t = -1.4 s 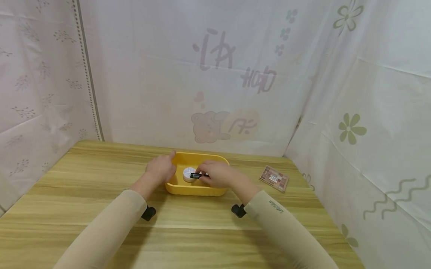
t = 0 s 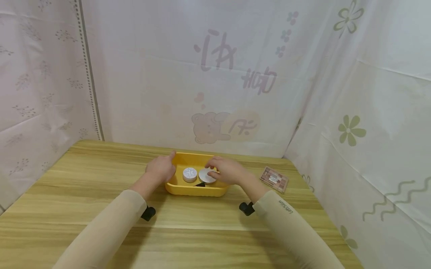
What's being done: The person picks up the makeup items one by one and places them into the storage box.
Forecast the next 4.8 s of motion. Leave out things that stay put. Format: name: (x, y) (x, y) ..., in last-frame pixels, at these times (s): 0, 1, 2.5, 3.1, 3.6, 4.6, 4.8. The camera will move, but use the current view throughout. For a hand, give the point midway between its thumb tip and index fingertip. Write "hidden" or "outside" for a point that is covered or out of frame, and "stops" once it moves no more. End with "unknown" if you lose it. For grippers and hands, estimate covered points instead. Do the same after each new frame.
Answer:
pink eyeshadow palette: (274, 179) hidden (273, 179) (272, 177) (272, 178) (271, 175) (267, 173)
right hand: (214, 172) (241, 162) (280, 174) (280, 176) (283, 180) (281, 177) (278, 176)

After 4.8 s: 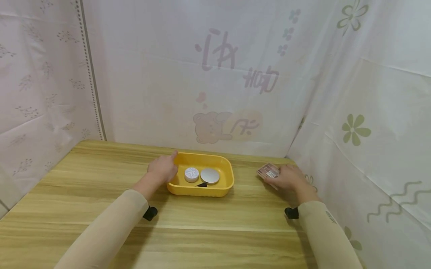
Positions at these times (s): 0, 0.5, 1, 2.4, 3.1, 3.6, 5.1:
pink eyeshadow palette: (269, 173) (262, 167) (254, 163) (228, 158) (213, 163) (211, 169) (207, 175)
right hand: (280, 176) (272, 170) (263, 165) (238, 160) (223, 165) (220, 168) (213, 175)

